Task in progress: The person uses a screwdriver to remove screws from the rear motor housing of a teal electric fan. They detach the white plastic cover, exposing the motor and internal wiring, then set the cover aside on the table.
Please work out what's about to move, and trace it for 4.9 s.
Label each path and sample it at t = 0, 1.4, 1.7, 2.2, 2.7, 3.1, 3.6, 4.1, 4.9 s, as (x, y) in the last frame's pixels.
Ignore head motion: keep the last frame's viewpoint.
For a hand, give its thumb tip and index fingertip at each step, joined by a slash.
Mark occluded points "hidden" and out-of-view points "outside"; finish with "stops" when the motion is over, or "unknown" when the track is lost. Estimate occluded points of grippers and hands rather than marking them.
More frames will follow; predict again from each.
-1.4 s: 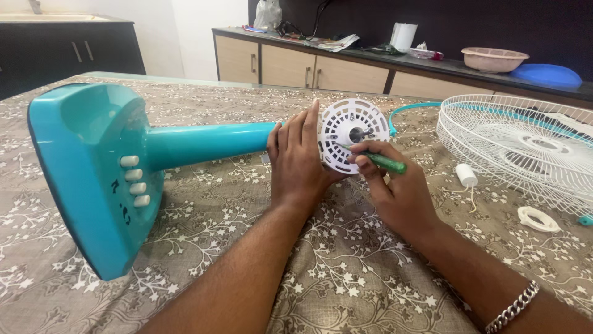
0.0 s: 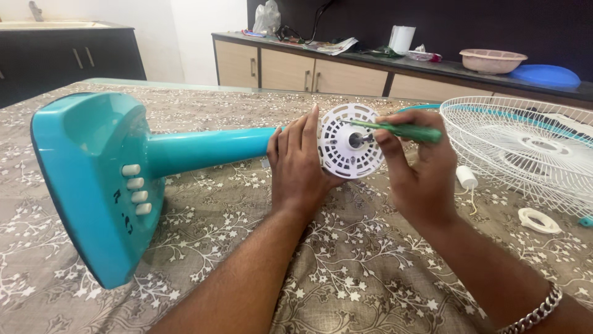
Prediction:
green-handled screwdriver: (397, 130) (359, 127) (359, 127) (367, 128) (365, 127) (368, 131) stops
right hand: (381, 137)/(390, 125) (346, 133)/(349, 128) (346, 134)/(347, 128) (352, 132)/(354, 130) (351, 129)/(354, 124) (349, 133)/(351, 133) (354, 136)/(361, 132) stops

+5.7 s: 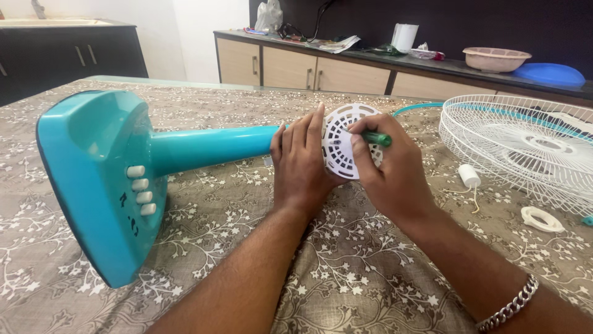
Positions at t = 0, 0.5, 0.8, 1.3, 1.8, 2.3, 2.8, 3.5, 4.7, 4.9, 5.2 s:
green-handled screwdriver: (369, 136) (370, 135) (369, 135) (380, 129) (389, 118) (385, 118) (401, 116) (391, 121) (394, 125) stops
right hand: (355, 138)/(356, 133) (354, 136)/(355, 128) (354, 138)/(353, 130) (361, 128)/(360, 126) (376, 116)/(369, 112) (373, 115)/(366, 111) (387, 115)/(381, 112) (376, 123)/(371, 116) (380, 124)/(375, 123) (376, 128)/(368, 127) (376, 131)/(368, 123)

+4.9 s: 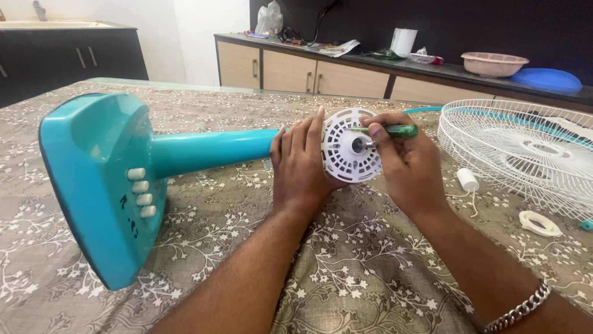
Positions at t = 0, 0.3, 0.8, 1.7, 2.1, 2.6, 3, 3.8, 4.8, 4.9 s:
green-handled screwdriver: (388, 131) (388, 131) (406, 130) (405, 128) (409, 125) (417, 127) (415, 128) (404, 133) stops
right hand: (374, 133)/(367, 131) (375, 135)/(367, 127) (392, 127)/(389, 126) (392, 127)/(390, 124) (395, 125)/(394, 121) (402, 123)/(402, 121) (399, 125)/(399, 124) (390, 133)/(391, 129) (395, 131)/(397, 128) (395, 130)/(395, 129)

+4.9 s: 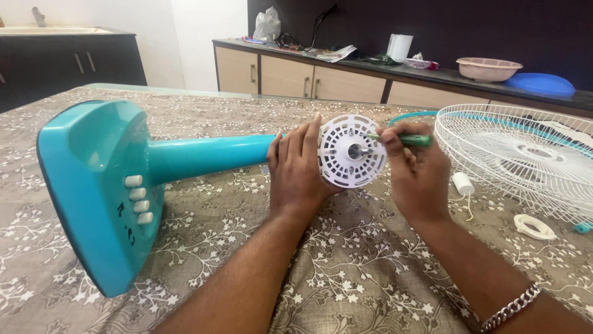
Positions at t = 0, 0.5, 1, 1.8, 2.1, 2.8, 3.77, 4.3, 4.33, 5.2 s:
green-handled screwdriver: (401, 139) (412, 135) (416, 136) (407, 138) (402, 134) (385, 129) stops
left hand: (350, 190)/(315, 117) (349, 189)/(316, 117) (349, 188)/(316, 116) (349, 191)/(328, 119) (352, 194)/(336, 126) stops
right hand: (389, 136)/(389, 135) (398, 132)/(400, 130) (402, 132)/(404, 131) (394, 136)/(396, 132) (388, 136)/(391, 127) (375, 134)/(384, 112) (378, 128)/(381, 110) (390, 131)/(390, 108) (386, 133)/(389, 110) (381, 134)/(379, 111)

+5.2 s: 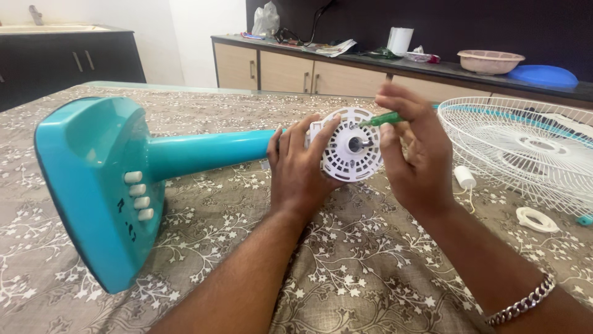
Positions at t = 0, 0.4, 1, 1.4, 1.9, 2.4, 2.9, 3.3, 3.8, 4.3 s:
green-handled screwdriver: (383, 120) (409, 102) (363, 112) (355, 110) (359, 114) (362, 112) (355, 111) (356, 110) (358, 114) (413, 85)
right hand: (382, 126)/(381, 102) (409, 102)/(408, 84) (343, 125)/(367, 135) (350, 129)/(367, 128) (347, 135)/(369, 133) (349, 131)/(372, 120) (353, 138)/(356, 119) (348, 130)/(362, 119) (349, 133)/(367, 120) (395, 104)/(397, 105)

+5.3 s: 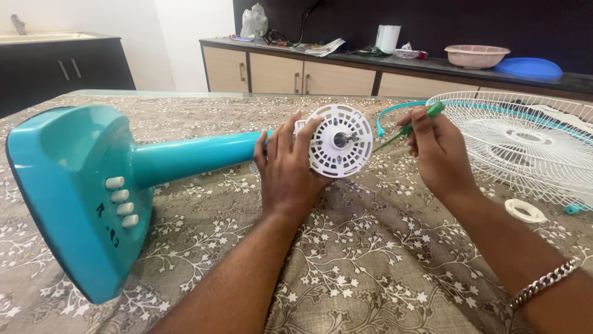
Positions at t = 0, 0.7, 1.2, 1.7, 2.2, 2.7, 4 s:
green-handled screwdriver: (410, 127) (396, 135) (391, 132) (382, 128) (380, 127) (379, 131) (402, 149)
right hand: (418, 113)/(397, 127) (386, 140)/(386, 131) (379, 140)/(389, 115) (376, 130)/(380, 100) (371, 130)/(378, 114) (380, 141)/(375, 117) (391, 141)/(399, 116)

